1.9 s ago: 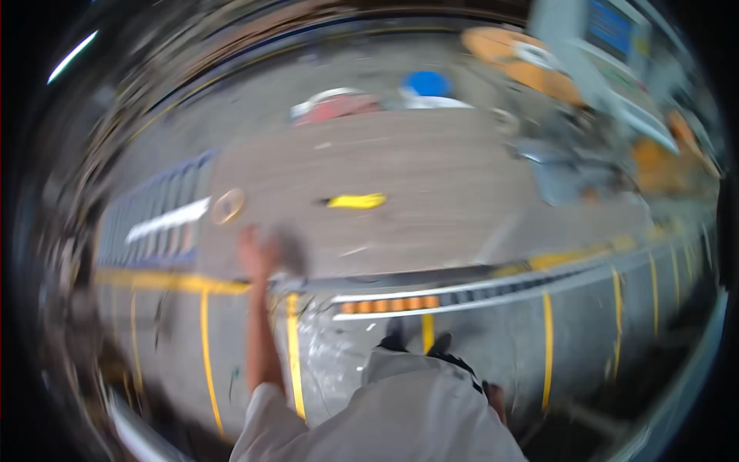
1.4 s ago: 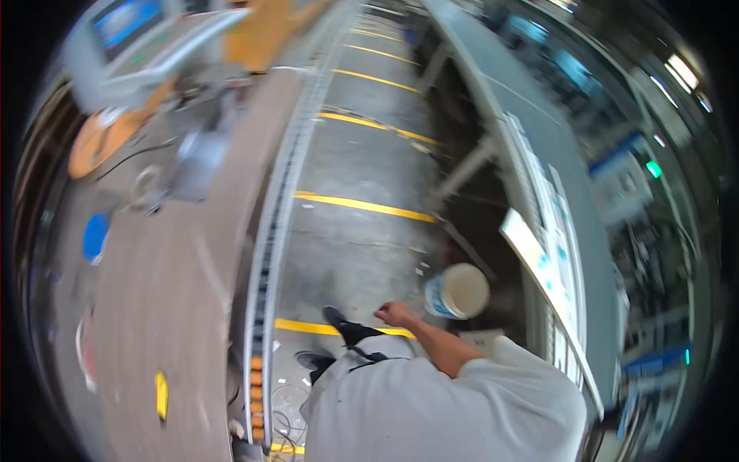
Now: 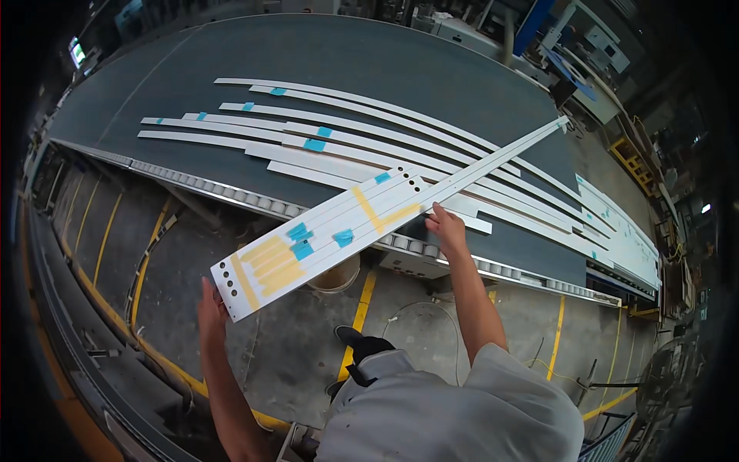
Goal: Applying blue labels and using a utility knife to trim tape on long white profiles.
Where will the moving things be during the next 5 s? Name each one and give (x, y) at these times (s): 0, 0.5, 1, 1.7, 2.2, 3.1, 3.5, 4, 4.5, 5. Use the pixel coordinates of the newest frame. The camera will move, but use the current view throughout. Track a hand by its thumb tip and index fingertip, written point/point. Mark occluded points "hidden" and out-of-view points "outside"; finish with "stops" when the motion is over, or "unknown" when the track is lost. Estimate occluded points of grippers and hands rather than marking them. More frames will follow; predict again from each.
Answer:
taped bundle of white profiles: (369, 211) (377, 219) (373, 230) (264, 314) outside outside outside outside outside outside
strip of yellow masking tape: (400, 214) (412, 224) (418, 232) (322, 263) (276, 458) outside outside outside outside outside
strip of yellow masking tape: (367, 209) (379, 219) (383, 225) (280, 270) outside outside outside outside outside outside
strip of yellow masking tape: (261, 249) (273, 264) (269, 280) (245, 400) outside outside outside outside outside outside
strip of yellow masking tape: (244, 282) (256, 300) (252, 319) (260, 433) outside outside (517, 455) outside outside (479, 457)
left hand: (204, 279)/(224, 283) (219, 284)/(234, 293) (204, 309)/(223, 319) outside/(242, 451) outside (532, 429)/(522, 427) (526, 396)/(534, 388) (538, 444)/(526, 432) (519, 445)/(526, 438) (500, 454)/(496, 451)
right hand: (435, 204)/(436, 210) (441, 189)/(425, 190) (446, 191)/(432, 191) (340, 153)/(325, 156) (176, 400)/(171, 388) outside outside outside outside outside

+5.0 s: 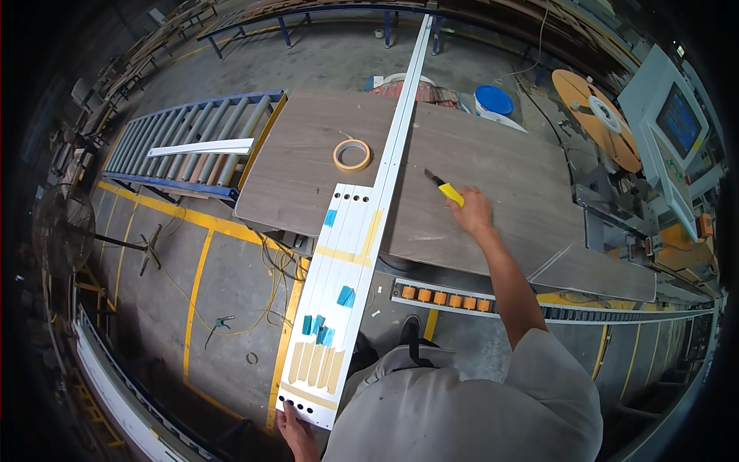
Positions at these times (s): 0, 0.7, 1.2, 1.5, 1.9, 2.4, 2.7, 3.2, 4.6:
taped bundle of white profiles: (345, 256) (359, 246) (396, 249) (437, 238) (434, 219) (430, 218) (427, 231) (415, 241) (341, 211)
yellow utility knife: (448, 191) (462, 272) (498, 342) (529, 363) (518, 352) (493, 356) (455, 386) (375, 393) (254, 319)
strip of yellow masking tape: (372, 233) (386, 226) (417, 226) (454, 215) (450, 196) (444, 194) (445, 208) (442, 229) (366, 212)
strip of yellow masking tape: (343, 255) (357, 246) (394, 248) (435, 237) (431, 218) (428, 217) (425, 231) (414, 239) (340, 208)
strip of yellow masking tape: (296, 363) (313, 355) (367, 361) (428, 341) (430, 317) (435, 330) (407, 344) (353, 328) hidden
strip of yellow masking tape: (308, 396) (325, 388) (388, 390) (453, 362) (455, 337) (457, 355) (420, 375) (353, 362) hidden
left hand: (285, 404)/(289, 400) (304, 392)/(308, 386) (374, 402)/(377, 395) (442, 379)/(444, 373) (445, 355)/(438, 351) (420, 271)/(401, 243) (406, 281)/(398, 246) (366, 268)/(365, 241) (295, 284)/(278, 225)
right hand: (449, 205)/(459, 195) (453, 276)/(455, 284) (480, 341)/(481, 338) (511, 362)/(512, 358) (497, 352)/(504, 349) (477, 360)/(483, 364) (440, 383)/(443, 386) (365, 383)/(368, 387) (248, 321)/(259, 327)

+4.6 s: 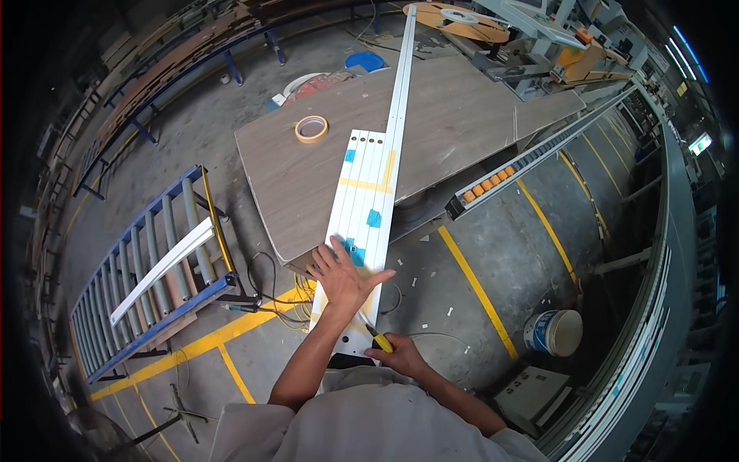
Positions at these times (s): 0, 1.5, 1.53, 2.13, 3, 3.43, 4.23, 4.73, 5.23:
taped bundle of white profiles: (367, 186) (251, 365) (250, 366) (233, 377) (283, 244) (342, 197) (354, 186) stops
yellow utility knife: (380, 338) (316, 306) (315, 306) (303, 331) (394, 232) (448, 185) (404, 131) stops
strip of yellow masking tape: (389, 170) (279, 357) (278, 358) (257, 373) (315, 258) (370, 211) (382, 203) (402, 198) (319, 284)
strip of yellow masking tape: (365, 185) (246, 363) (245, 363) (231, 373) (280, 239) (341, 191) (348, 184) stops
left hand: (382, 276)/(325, 243) (259, 439)/(219, 400) (258, 441)/(218, 401) (235, 435)/(201, 398) (222, 325)/(221, 263) (274, 280)/(273, 217) (274, 273)/(242, 250) (301, 265)/(257, 242) (307, 260)/(273, 214)
right hand: (369, 353)/(379, 350) (298, 308)/(301, 310) (296, 310)/(299, 312) (283, 334)/(287, 342) (375, 227)/(375, 234) (433, 190)/(433, 197) (403, 193)/(414, 186) (424, 184)/(428, 186) (348, 271)/(349, 271)

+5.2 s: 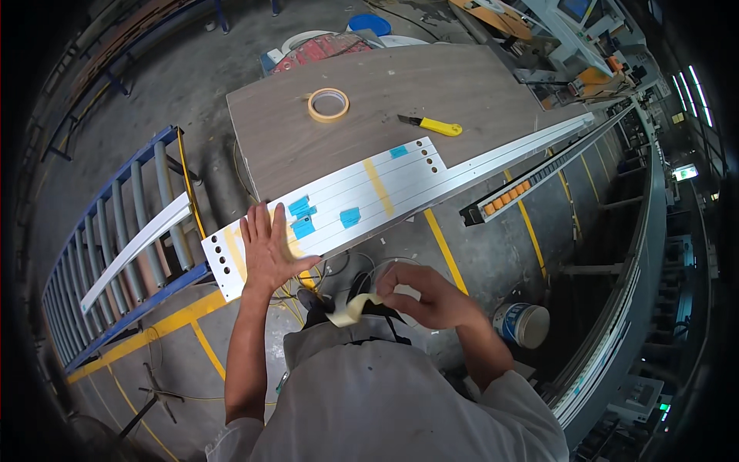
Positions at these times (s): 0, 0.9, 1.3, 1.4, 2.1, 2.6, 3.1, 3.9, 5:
strip of yellow masking tape: (379, 187) (379, 187) (379, 187) (379, 187) (378, 177) (471, 136) (335, 292) hidden (176, 278)
left hand: (315, 261)/(277, 205) (353, 242)/(314, 188) (367, 239)/(326, 187) (364, 236)/(321, 186) (354, 242)/(317, 190) (356, 243)/(316, 189) (328, 285)/(341, 276) (152, 316)/(175, 335) (183, 247)/(189, 264)
right hand: (387, 297)/(387, 297) (397, 216)/(399, 215) (414, 211)/(411, 210) (411, 201)/(408, 199) (386, 197)/(390, 187) (474, 144)/(470, 142) (341, 291)/(342, 284) (256, 276)/(256, 269) (291, 211)/(299, 209)

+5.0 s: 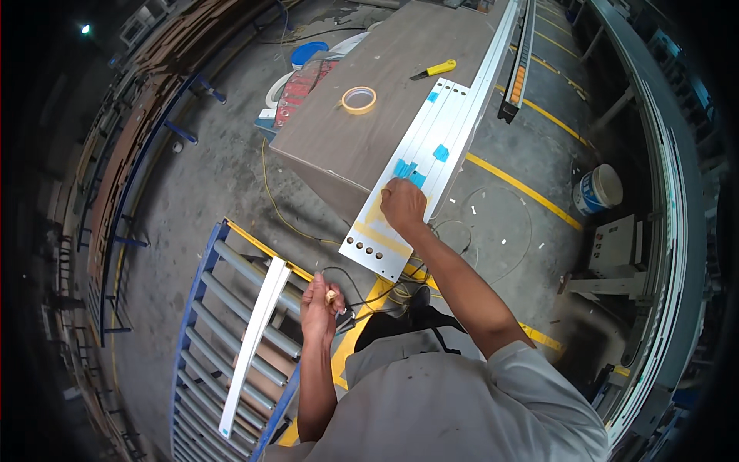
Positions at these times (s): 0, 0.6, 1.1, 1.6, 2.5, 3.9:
strip of yellow masking tape: (331, 296) hidden hidden (339, 234) hidden hidden
strip of yellow masking tape: (374, 211) (381, 205) (364, 219) (392, 290) hidden hidden
left hand: (316, 275)/(329, 287) (364, 227)/(365, 242) (374, 229)/(375, 243) (345, 206)/(362, 230) (356, 216)/(353, 246) (376, 212)/(362, 231)
right hand: (386, 191)/(390, 187) (391, 200)/(394, 199) (373, 237)/(375, 242) (405, 267)/(407, 267) (363, 239)/(363, 231) (369, 246)/(371, 241)

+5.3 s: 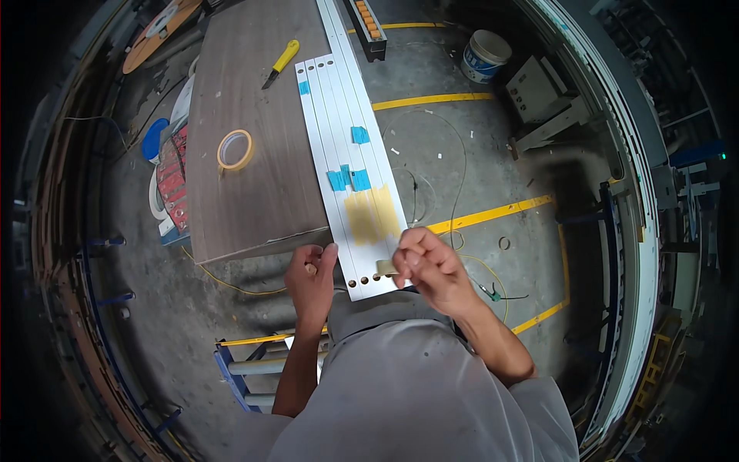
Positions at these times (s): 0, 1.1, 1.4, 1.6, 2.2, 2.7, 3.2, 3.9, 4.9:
left hand: (335, 248)/(323, 247) (389, 241)/(361, 199) (388, 248)/(358, 199) (389, 253)/(358, 199) stops
right hand: (409, 256)/(402, 248) (387, 196)/(390, 187) (387, 200)/(387, 192) (391, 196)/(394, 191) (391, 193)/(392, 186) (384, 196)/(385, 189) (384, 196)/(386, 185) (384, 201)/(384, 188) (384, 194)/(387, 189)

